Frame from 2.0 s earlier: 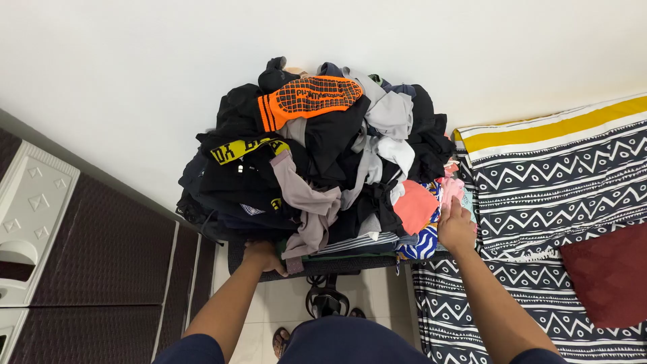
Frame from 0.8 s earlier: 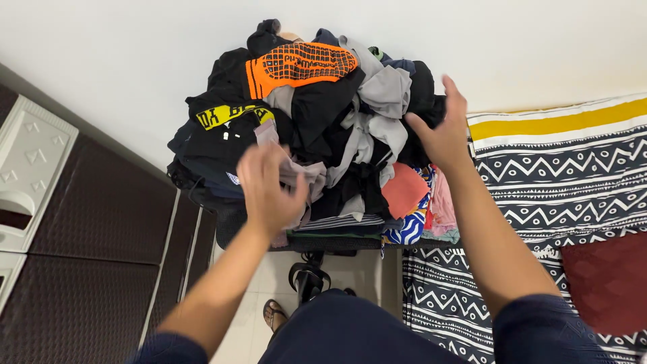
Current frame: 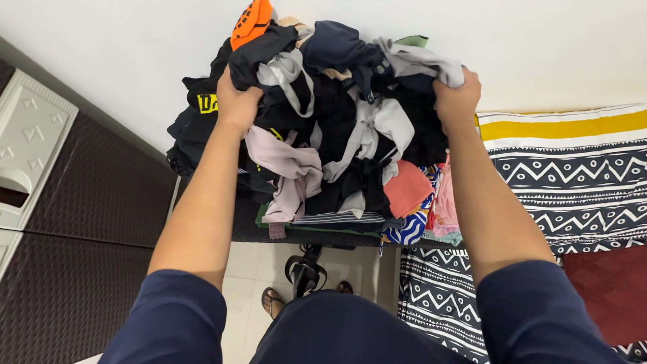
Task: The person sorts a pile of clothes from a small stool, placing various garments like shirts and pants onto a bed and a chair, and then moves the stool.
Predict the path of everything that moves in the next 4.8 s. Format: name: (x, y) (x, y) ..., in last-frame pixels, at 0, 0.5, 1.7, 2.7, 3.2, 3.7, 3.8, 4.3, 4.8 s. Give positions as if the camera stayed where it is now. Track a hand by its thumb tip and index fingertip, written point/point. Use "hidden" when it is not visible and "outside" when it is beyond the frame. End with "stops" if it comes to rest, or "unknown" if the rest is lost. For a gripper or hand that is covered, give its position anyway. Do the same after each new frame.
bundle of dark clothes with orange sock: (318, 59) (297, 59) (284, 82) (363, 73) (455, 122) (563, 179) (592, 198) outside (595, 316)
small black sock: hidden hidden hidden hidden hidden (378, 172) (378, 172) (529, 252) (570, 351)
left hand: (260, 89)/(251, 54) (260, 107)/(257, 77) (296, 114)/(276, 83) (264, 165)/(264, 137) (294, 160)/(281, 108) (348, 197)/(348, 130) (365, 206)/(375, 144) (479, 246)/(514, 226) (549, 340)/(566, 321)
right hand: (438, 79)/(446, 69) (348, 86)/(370, 28) (299, 133)/(334, 65) (368, 81)/(379, 71) unknown

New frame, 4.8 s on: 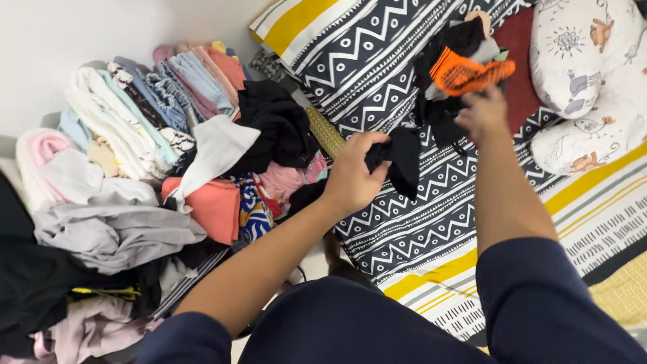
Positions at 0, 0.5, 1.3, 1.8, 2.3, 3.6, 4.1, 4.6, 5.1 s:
bundle of dark clothes with orange sock: (460, 76) (435, 103) stops
small black sock: (399, 157) (390, 155) (503, 49) (440, 48) stops
mauve garment: (91, 329) (91, 329) (91, 329) (91, 329) (91, 329) (102, 289) (128, 254) (308, 223) (396, 200)
light grey garment: (121, 235) (121, 235) (121, 235) (121, 235) (26, 209) outside outside (152, 114) (343, 85)
white sock: (214, 150) (214, 150) (214, 150) (214, 150) (218, 171) (240, 135) (240, 135) (240, 135) (244, 151)
left hand: (385, 162)/(381, 138) (386, 157)/(377, 145) (384, 180)/(390, 145) (175, 223)/(146, 193) (27, 236)/(4, 244) (104, 313)/(81, 315) (53, 329)/(12, 305) (171, 157)/(159, 146) (309, 179)/(308, 149)
right hand: (466, 96)/(482, 84) (439, 159)/(448, 143) (455, 72)/(494, 50) (208, 137)/(190, 125) (190, 186)/(184, 175) (36, 221)/outside (162, 259)/(150, 240) (300, 213)/(284, 186) (410, 207)/(407, 191)

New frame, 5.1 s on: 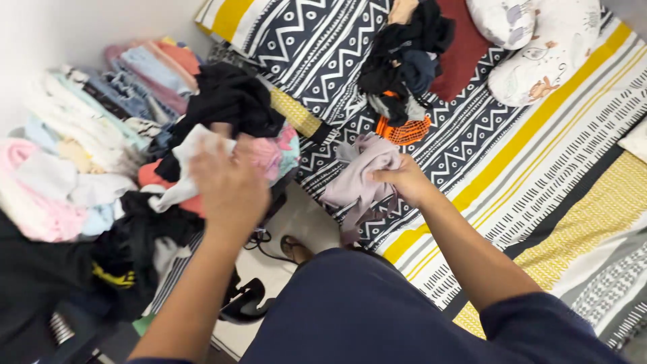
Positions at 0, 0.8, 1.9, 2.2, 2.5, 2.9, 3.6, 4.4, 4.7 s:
bundle of dark clothes with orange sock: (402, 76) (402, 76) (402, 76) (402, 76) (402, 76) (402, 76) (402, 76) (402, 76) (390, 85)
mauve garment: (362, 174) (383, 3) (383, 3) (383, 3) (383, 3) (383, 3) (383, 3) (383, 3) (366, 25)
light grey garment: (267, 71) (423, 16) (423, 16) (423, 16) (423, 16) (423, 16) (423, 16) (423, 16) (385, 60)
white sock: (192, 162) (358, 97) (371, 53) (380, 38) (392, 32) (392, 32) (392, 32) (392, 32) (357, 45)
white animal-print nursing pillow: (541, 45) (541, 45) outside (527, 1) (527, 60) (486, 129) (516, 56) outside outside
maroon cushion: (457, 51) (457, 51) (457, 51) (457, 51) (457, 51) (457, 51) (457, 51) (437, 23) (504, 19)
left hand: (256, 171)/(243, 141) (362, 54)/(350, 33) (373, 75)/(386, 47) (384, 60)/(388, 30) (456, 106)/(469, 71) (450, 129)/(452, 119) unknown
right hand: (373, 177)/(368, 162) (416, 52)/(433, 29) (505, 18)/(496, 23) (553, 53)/(556, 51) (552, 94)/(556, 87) (516, 150)/(504, 142) (589, 111)/(601, 127) (450, 46)/(452, 56) (494, 51)/(507, 48)

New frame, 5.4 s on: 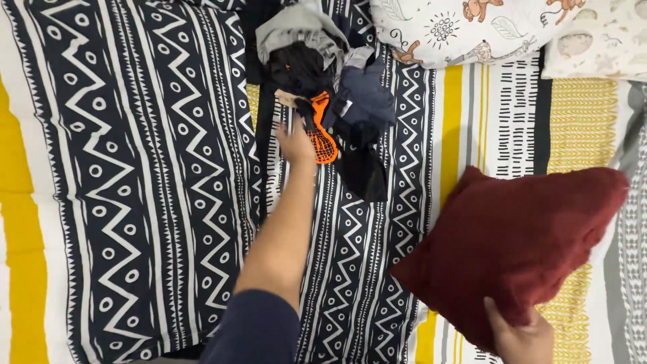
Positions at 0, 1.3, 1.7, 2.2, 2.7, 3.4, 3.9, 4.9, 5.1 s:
bundle of dark clothes with orange sock: (334, 106) hidden (326, 85) stops
light grey garment: (298, 30) hidden (285, 32) stops
maroon cushion: (511, 248) (545, 263) (95, 236) stops
black garment: outside outside outside outside outside outside outside outside (450, 250)
left hand: (302, 117)/(291, 121) (331, 306)/(341, 284) outside/(98, 353) outside outside outside outside outside/(458, 349) outside
right hand: (489, 306)/(501, 298) outside (344, 334)/(330, 299) outside/(429, 361) outside outside outside (465, 344)/(452, 329) (442, 240)/(437, 223)

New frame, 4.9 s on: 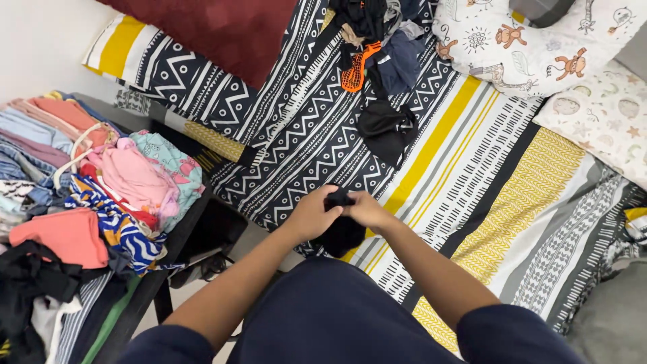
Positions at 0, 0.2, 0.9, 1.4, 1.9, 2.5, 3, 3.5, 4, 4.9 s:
black garment: (341, 222) (369, 133) (314, 16) stops
black and grey sock: (35, 275) (35, 275) (35, 275) (58, 270) (73, 249) (92, 220) (96, 167) (230, 192) (342, 65) hidden
pale grey long sock: outside outside outside outside outside (6, 229) outside (7, 252) stops
left hand: (338, 207)/(336, 190) (319, 197)/(316, 175) (132, 300)/(115, 290) (59, 335)/(16, 331) (52, 332)/(17, 328) outside outside (226, 194)/(232, 184) (262, 182)/(267, 163) (100, 234)/(18, 254)
right hand: (341, 211)/(340, 206) (367, 142)/(370, 131) (115, 237)/(99, 230) (43, 271)/(42, 259) (58, 255)/(22, 242) (52, 210)/(3, 195) (54, 139)/(37, 140) (218, 209)/(207, 181) (337, 81)/(342, 83) (125, 156)/(139, 155)

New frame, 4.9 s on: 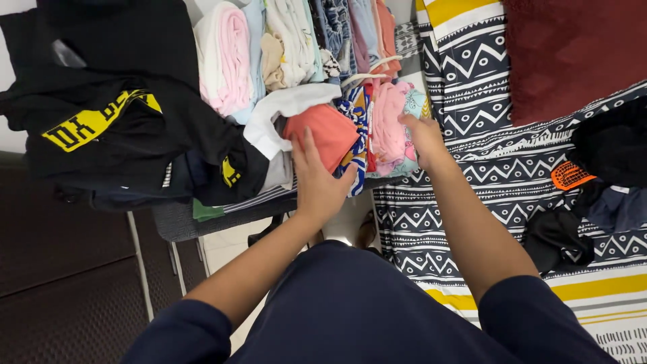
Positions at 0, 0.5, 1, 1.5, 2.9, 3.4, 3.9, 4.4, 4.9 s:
stack of folded colourful clothes with coral top: (356, 133) (365, 137) (413, 165) (505, 226) (493, 170) stops
pale grey long sock: (281, 111) (281, 111) (281, 111) (281, 111) (281, 111) (352, 117) (395, 89) (429, 58) (438, 57)
stack of folded denim and pastel clothes: (334, 38) (334, 38) (334, 38) (334, 38) (334, 38) (334, 38) (334, 38) (334, 38) (382, 40)
left hand: (355, 169)/(304, 128) (355, 159)/(313, 117) (400, 197)/(382, 140) (498, 253)/(533, 204) (406, 222)/(422, 198) (300, 200)/(300, 175) (291, 91)/(261, 43) (360, 95)/(313, 54) (386, 79)/(363, 28)
right hand: (402, 117)/(401, 120) (413, 117)/(387, 121) (453, 173)/(430, 159) (512, 256)/(495, 232) (400, 192)/(398, 180) (357, 122)/(355, 113) (404, 85)/(407, 79) (423, 32)/(415, 41) (427, 31)/(411, 40)

